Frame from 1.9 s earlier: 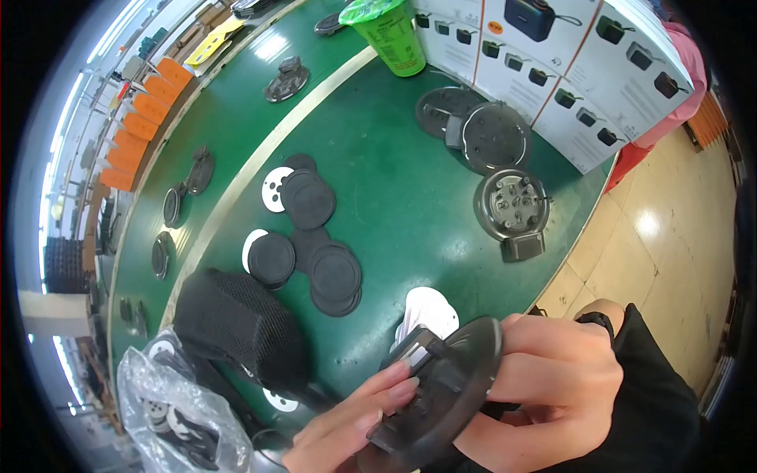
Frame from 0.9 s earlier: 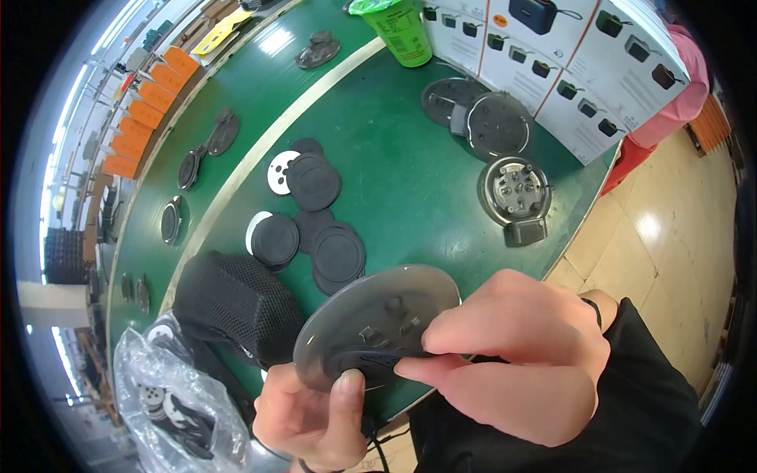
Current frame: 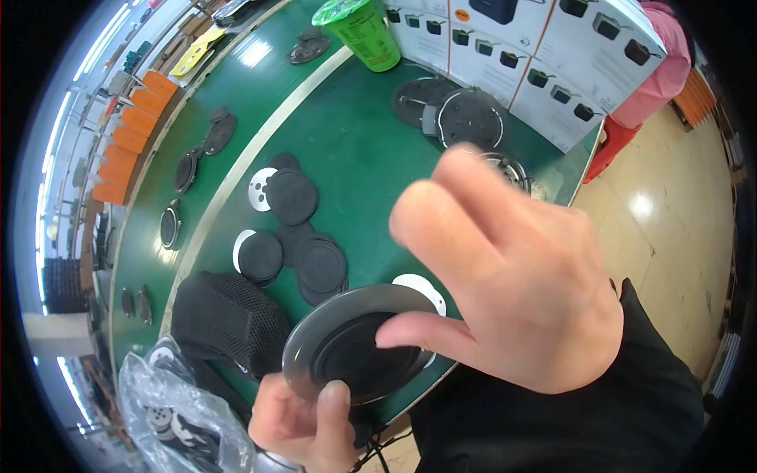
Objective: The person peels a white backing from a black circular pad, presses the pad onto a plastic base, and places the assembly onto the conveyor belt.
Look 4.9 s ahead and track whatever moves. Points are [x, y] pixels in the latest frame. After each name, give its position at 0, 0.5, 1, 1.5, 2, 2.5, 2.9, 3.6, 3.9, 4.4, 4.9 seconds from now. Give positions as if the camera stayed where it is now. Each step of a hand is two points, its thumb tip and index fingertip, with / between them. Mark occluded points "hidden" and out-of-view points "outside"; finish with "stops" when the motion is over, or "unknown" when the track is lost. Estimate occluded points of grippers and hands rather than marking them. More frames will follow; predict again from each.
smoky translucent plastic base: [361, 343] [291, 393] [240, 445] outside outside [368, 458] [139, 262] [169, 165] [167, 159] stops
black circular pad: [364, 355] [350, 377] [324, 415] [348, 429] [372, 470] [386, 458] [267, 297] [178, 182] [165, 159] stops
black circular pad: [321, 265] [321, 265] [321, 265] [321, 265] [321, 265] [321, 265] [321, 265] [321, 265] [321, 265] [316, 255] [361, 362]
left hand: [335, 388]/[320, 384] [327, 397]/[314, 381] [310, 435]/[304, 388] [326, 415]/[292, 394] outside outside [237, 303]/[218, 280] [184, 185]/[166, 172] [321, 299]/[294, 260] [326, 287]/[309, 216] [367, 415]/[314, 350]
right hand: [404, 331]/[396, 250] [390, 364]/[414, 325] [396, 405]/[442, 343] [418, 383]/[437, 341] [473, 365]/[472, 389] [475, 363]/[471, 393] [438, 272]/[429, 251] [435, 295]/[425, 272] [427, 314]/[399, 276] [387, 294]/[394, 276] [378, 418]/[397, 408]

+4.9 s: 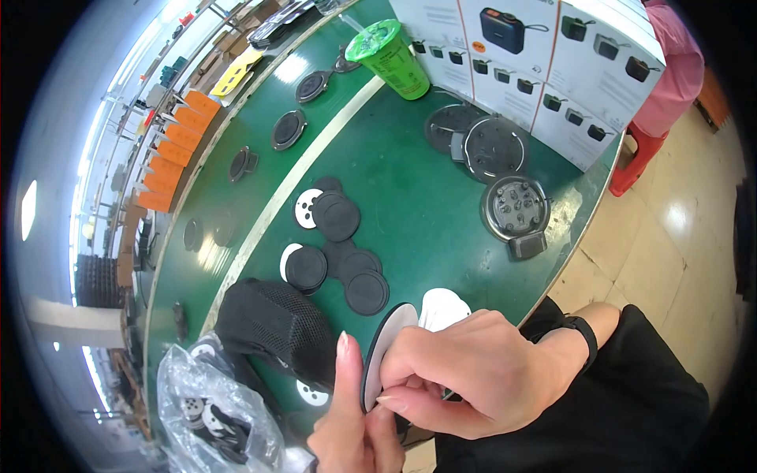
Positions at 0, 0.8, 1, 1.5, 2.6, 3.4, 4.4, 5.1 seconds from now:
smoky translucent plastic base: [225, 231] [225, 231] [225, 231] [225, 231] [247, 158] [297, 199] [350, 327] [327, 275]
black circular pad: [386, 355] [387, 346] [387, 346] [403, 346] [446, 283] [450, 373] [421, 342] [430, 362]
white round backing paper: [393, 343] [394, 329] [392, 331] [411, 319] [423, 340] stops
left hand: [385, 397]/[348, 339] [403, 381]/[363, 340] [402, 379]/[361, 340] [380, 367]/[380, 333] [276, 173]/[263, 150] [286, 241]/[261, 167] [397, 334]/[388, 296] [374, 341]/[334, 286]
right hand: [391, 393]/[405, 383] [401, 387]/[411, 382] [408, 389]/[413, 385] [419, 375]/[442, 366] [459, 271]/[431, 257] [464, 326]/[427, 328] [440, 333]/[425, 324] [448, 327]/[414, 322]

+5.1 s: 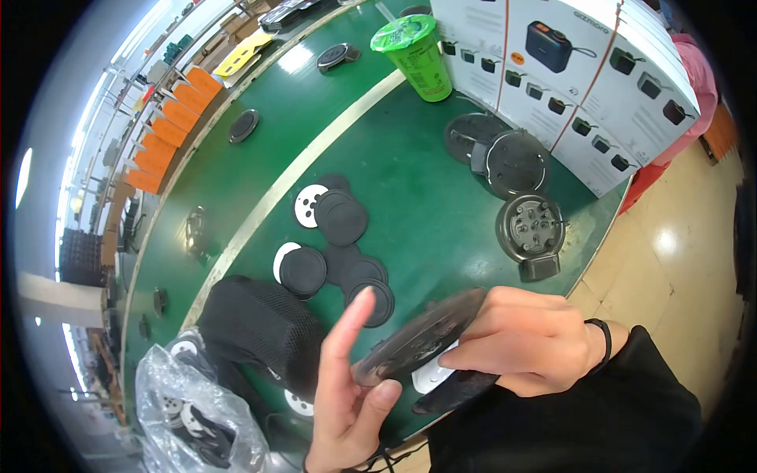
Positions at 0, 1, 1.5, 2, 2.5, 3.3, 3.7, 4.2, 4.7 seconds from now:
smoky translucent plastic base: [420, 335] [464, 385] [462, 397] [457, 399] [435, 388] [400, 344] [385, 347] [376, 350] [374, 356]
black circular pad: [455, 391] [430, 373] [463, 378] [469, 375] [426, 360] [380, 361] [388, 361] stops
left hand: [400, 371]/[353, 306] [429, 431]/[416, 373] [345, 401]/[401, 373] [405, 395]/[391, 366] [395, 418]/[359, 360] [377, 380]/[325, 347] [357, 385]/[317, 348] [345, 378]/[322, 349] [344, 376]/[324, 352]
right hand: [479, 356]/[451, 354] [462, 412]/[462, 416] [492, 429]/[485, 395] [463, 411]/[470, 379] [449, 393]/[441, 381] [416, 362]/[400, 326] [430, 363]/[436, 340] [408, 342]/[434, 334] [410, 347]/[439, 328]

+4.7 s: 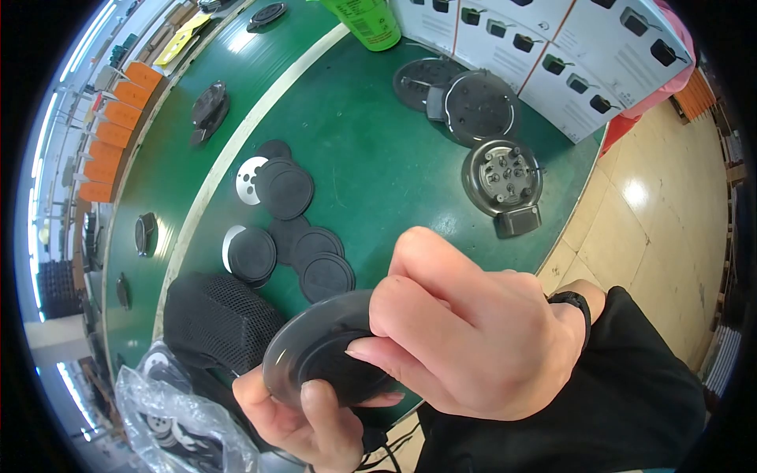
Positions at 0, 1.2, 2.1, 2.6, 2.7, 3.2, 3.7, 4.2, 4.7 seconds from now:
smoky translucent plastic base: [335, 348] [460, 380] [361, 287] [124, 215] [201, 89] stops
black circular pad: [343, 367] [419, 443] [328, 308] [232, 165] [223, 146] [197, 88] stops
black circular pad: [326, 278] [326, 278] [326, 278] [326, 278] [326, 278] [336, 279] [367, 277] [392, 376] [392, 367]
white round backing paper: hidden hidden hidden hidden hidden hidden hidden [388, 363] [387, 344]
left hand: [297, 386]/[271, 355] outside [324, 342]/[267, 279] [146, 208]/[150, 210] [151, 210]/[152, 219] [349, 309]/[305, 268] [352, 301]/[347, 275] [405, 438]/[352, 337] [351, 375]/[331, 283]
right hand: [369, 342]/[401, 317] [459, 398]/[469, 420] [397, 330]/[354, 203] [462, 300]/[444, 264] [456, 298]/[436, 257] [445, 299]/[422, 255] [396, 276]/[395, 262] [416, 431]/[432, 419] [405, 427]/[430, 422]

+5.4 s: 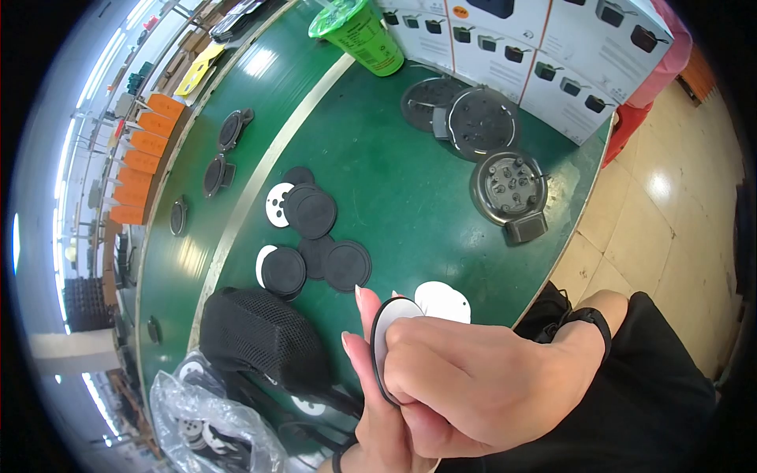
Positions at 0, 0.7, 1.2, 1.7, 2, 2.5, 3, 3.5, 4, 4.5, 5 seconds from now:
smoky translucent plastic base: [510, 188] [510, 188] [510, 188] [510, 188] [510, 188] [510, 188] [510, 188] [510, 188] [458, 200] [413, 198] [403, 303]
black circular pad: [390, 349] [388, 356] [390, 355] [401, 336] [304, 306] [361, 319] [426, 234] [564, 112] [615, 135] [577, 165] [468, 372]
white round backing paper: [392, 329] [391, 332] [393, 332] [426, 328] [426, 335] [435, 341] stops
left hand: [344, 352]/[359, 283] [329, 345]/[363, 285] [340, 360]/[340, 301] [375, 341]/[378, 311] [275, 310]/[287, 291] [318, 304]/[344, 283] [353, 289]/[403, 274] [464, 252]/[444, 183] [450, 242]/[436, 195] [428, 219]/[428, 176] [380, 350]/[326, 266]
right hand: [415, 389]/[423, 393] [411, 403]/[419, 396] [418, 406]/[426, 400] [445, 348]/[465, 332] [475, 346]/[463, 345] [415, 327]/[389, 336] [461, 212]/[434, 203] [567, 115]/[561, 104] [622, 137]/[626, 123] [586, 168]/[585, 149] [483, 349]/[476, 331]

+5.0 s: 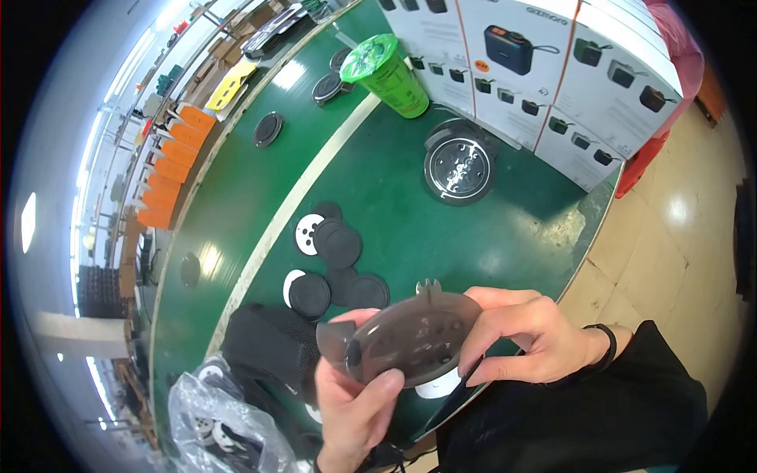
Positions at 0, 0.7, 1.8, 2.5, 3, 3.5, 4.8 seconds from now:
smoky translucent plastic base: [414, 339] [375, 321] [435, 394] [425, 384] [401, 371] [403, 357] [393, 361]
black circular pad: [459, 396] [439, 406] [477, 435] [463, 422] [398, 398] [396, 386] [393, 374]
left hand: [393, 375]/[355, 306] [353, 352]/[321, 314] [402, 442]/[340, 383] [347, 421]/[349, 370] [379, 397]/[330, 354] [391, 402]/[352, 354] [395, 399]/[357, 356]
right hand: [472, 380]/[467, 366] [470, 368]/[457, 361] [439, 403]/[430, 418] [430, 403]/[424, 416] [411, 388]/[430, 381] [414, 376]/[420, 368] [419, 368]/[430, 344]

